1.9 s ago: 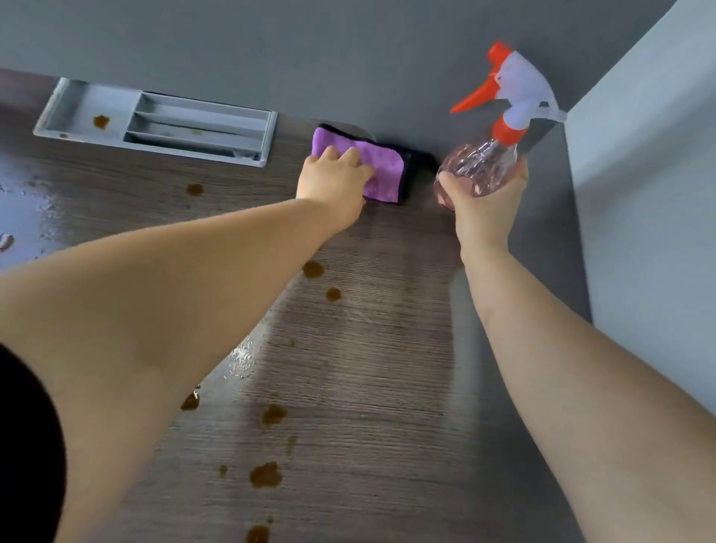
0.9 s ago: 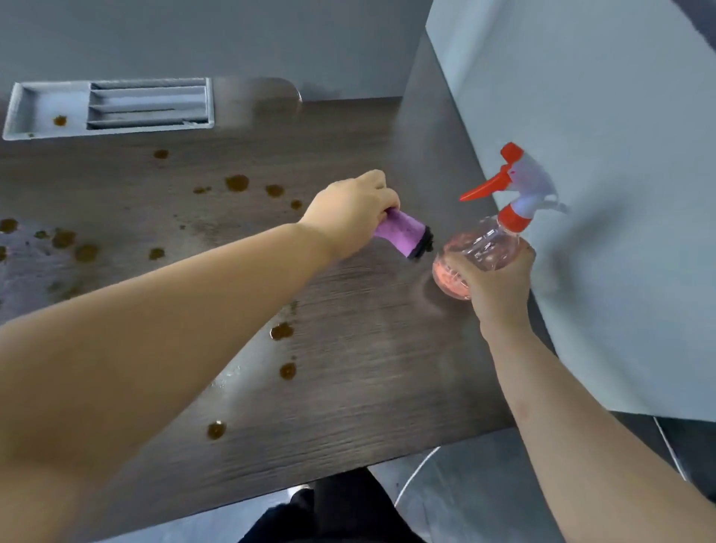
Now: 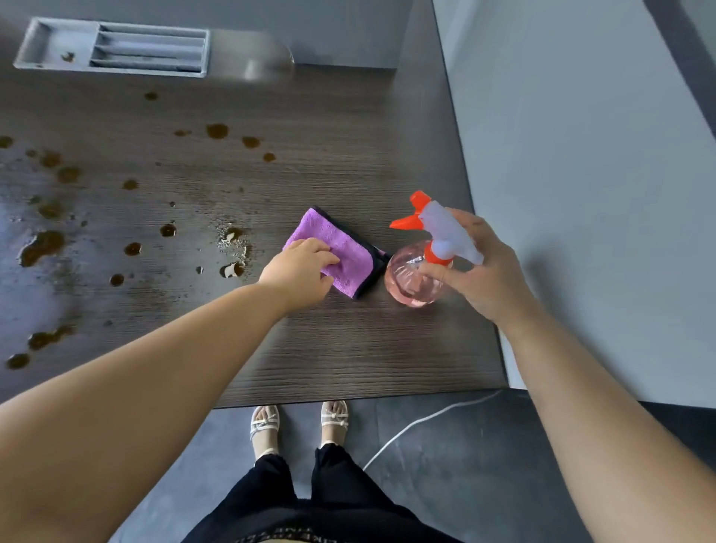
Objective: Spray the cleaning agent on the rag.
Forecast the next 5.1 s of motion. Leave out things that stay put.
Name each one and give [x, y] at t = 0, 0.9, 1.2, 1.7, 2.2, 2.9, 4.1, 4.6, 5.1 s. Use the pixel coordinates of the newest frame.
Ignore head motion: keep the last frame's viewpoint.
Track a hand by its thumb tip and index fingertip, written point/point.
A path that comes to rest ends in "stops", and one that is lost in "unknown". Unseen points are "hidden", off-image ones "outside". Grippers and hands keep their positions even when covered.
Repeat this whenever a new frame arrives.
clear pink spray bottle with red trigger: [427, 261] [407, 311] [405, 322] [396, 316] [420, 334] [392, 314] [411, 310] [421, 333] [439, 344]
left hand: [331, 271]/[340, 255] [312, 303]/[326, 257] [308, 309]/[322, 262] stops
right hand: [417, 267]/[437, 214] [360, 263]/[350, 230] [335, 279]/[348, 285] [334, 264]/[338, 265] [353, 286]/[360, 292] [325, 265]/[331, 272] [347, 267]/[356, 273] [349, 289]/[352, 287] [375, 299]/[387, 303]

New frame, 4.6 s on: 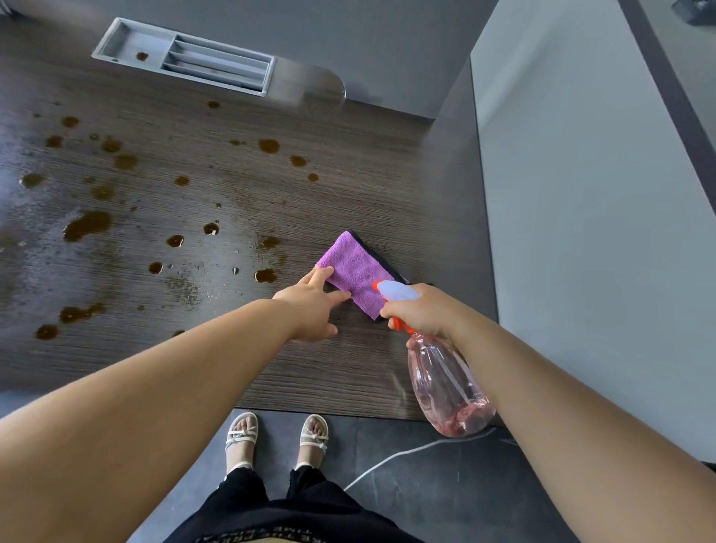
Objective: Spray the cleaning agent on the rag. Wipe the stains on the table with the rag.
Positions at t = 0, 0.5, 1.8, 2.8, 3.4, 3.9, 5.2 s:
purple rag with black edge: [359, 274] [359, 274] [359, 274] [368, 276] [378, 302] [327, 305] [333, 312]
clear pink spray bottle with red trigger: [437, 362] [455, 374] [481, 250] [482, 243] stops
left hand: [338, 326]/[351, 285] [337, 326]/[351, 285] [352, 323]/[361, 278] [324, 303]/[335, 279] [277, 329]/[281, 299] [215, 319]/[219, 276] [204, 315]/[223, 279]
right hand: [379, 310]/[378, 309] [402, 324]/[412, 328] [483, 214]/[513, 197] [379, 279]/[387, 272] [349, 327]/[355, 288] [309, 327]/[300, 291] [307, 315]/[308, 285]

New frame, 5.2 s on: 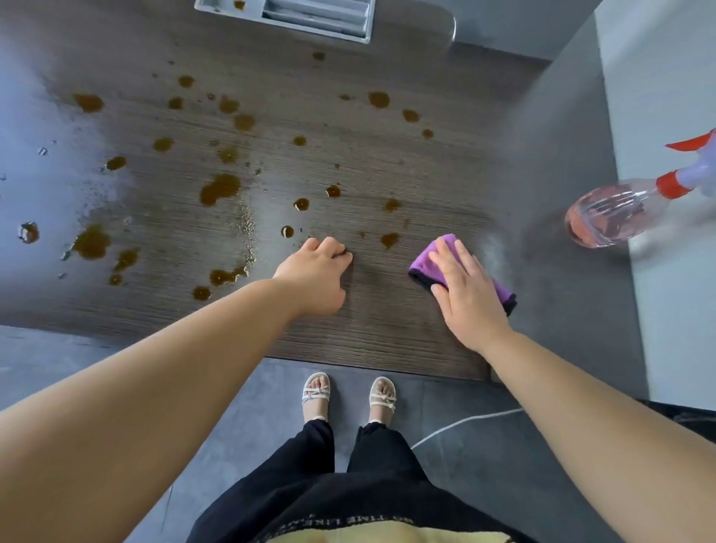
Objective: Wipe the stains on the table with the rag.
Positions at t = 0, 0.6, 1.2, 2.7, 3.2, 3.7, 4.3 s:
purple rag with black edge: [460, 279] [442, 251] [424, 259] [411, 272] [355, 295] [357, 313] [402, 263]
left hand: [343, 280]/[353, 244] [345, 266]/[352, 238] [338, 258]/[340, 231] [284, 317]/[294, 291] [273, 349]/[279, 309] [272, 353]/[280, 310] [269, 329]/[283, 307]
right hand: [435, 281]/[433, 250] [405, 241]/[421, 210] [402, 281]/[394, 252] [374, 274]/[381, 241] [330, 316]/[321, 281] [345, 346]/[322, 319] [370, 262]/[379, 229]

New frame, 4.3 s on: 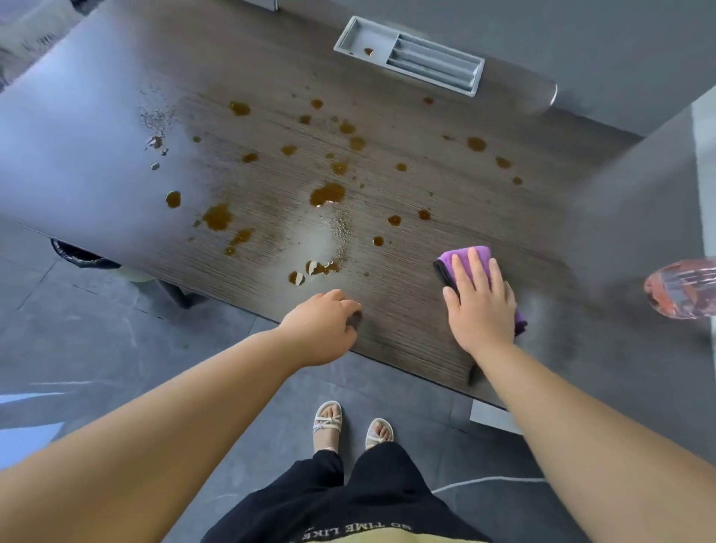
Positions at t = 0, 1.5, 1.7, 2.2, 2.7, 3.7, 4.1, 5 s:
purple rag with black edge: [479, 291] [434, 245] [459, 225] [430, 228] [397, 271] [365, 272] [352, 289] [409, 267]
left hand: [353, 321]/[364, 306] [373, 305]/[378, 287] [369, 308]/[375, 291] [367, 313]/[376, 289] [292, 311]/[300, 300] [256, 335]/[274, 293] [240, 328]/[263, 298] [287, 304]/[298, 277]
right hand: [448, 284]/[460, 256] [409, 260]/[405, 230] [433, 229]/[435, 201] [401, 228]/[407, 198] [370, 284]/[369, 250] [347, 296]/[333, 267] [341, 316]/[321, 291] [387, 282]/[379, 248]

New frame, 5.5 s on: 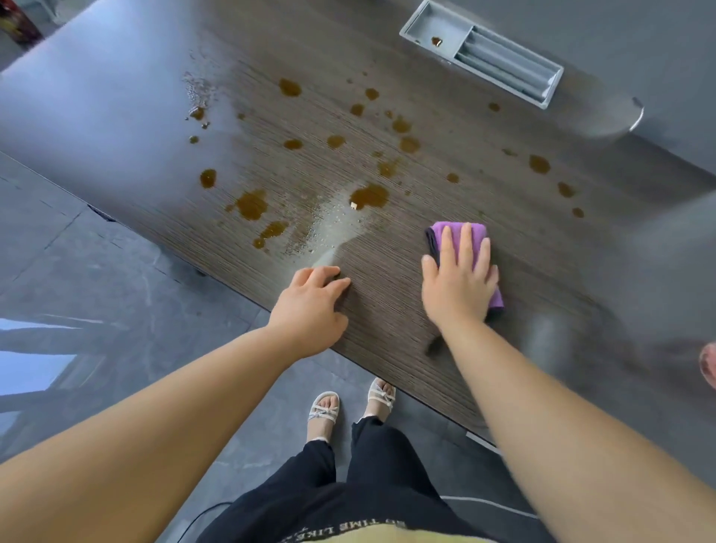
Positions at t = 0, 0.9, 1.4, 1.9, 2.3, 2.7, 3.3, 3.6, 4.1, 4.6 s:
purple rag with black edge: [463, 265] [440, 252] [461, 276] [457, 254] [476, 265] [512, 270] [572, 282] [552, 328] [578, 352] [597, 360]
left hand: [346, 306]/[352, 269] [345, 307]/[351, 273] [402, 286]/[411, 250] [419, 285]/[414, 247] [432, 267]/[426, 242] [467, 258]/[464, 227] [493, 273]/[491, 238] [515, 274]/[513, 237] [520, 290]/[514, 257] [526, 296]/[519, 252]
right hand: [429, 254]/[451, 224] [407, 245]/[419, 214] [428, 274]/[439, 240] [431, 273]/[425, 242] [447, 284]/[442, 252] [481, 285]/[482, 251] [541, 284]/[545, 253] [517, 345]/[510, 308] [546, 361]/[542, 325] [563, 353]/[568, 324]

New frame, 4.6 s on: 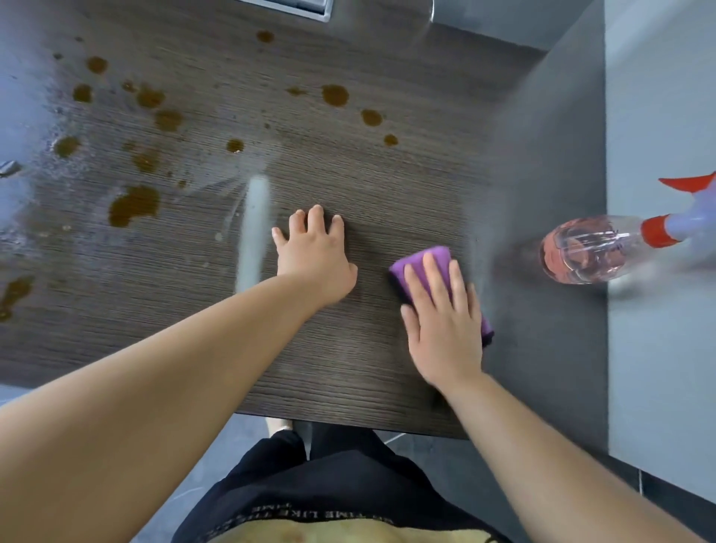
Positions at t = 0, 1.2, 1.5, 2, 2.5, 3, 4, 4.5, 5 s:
purple rag with black edge: [440, 297] [432, 170] [408, 216] [395, 196] [377, 186] [387, 171] [377, 139] [362, 116] [351, 95]
left hand: [351, 257]/[336, 209] [332, 238]/[339, 204] [308, 198]/[317, 160] [304, 212]/[302, 162] [305, 209]/[305, 162] [302, 212]/[305, 163] [302, 216]/[304, 162] [255, 186]/[266, 172] [263, 239]/[242, 176]
right hand: [406, 302]/[410, 268] [400, 167]/[411, 132] [378, 228]/[379, 198] [364, 212]/[362, 182] [349, 206]/[345, 176] [356, 183]/[357, 155] [353, 159]/[345, 130] [335, 126]/[332, 93] [318, 96]/[324, 60]

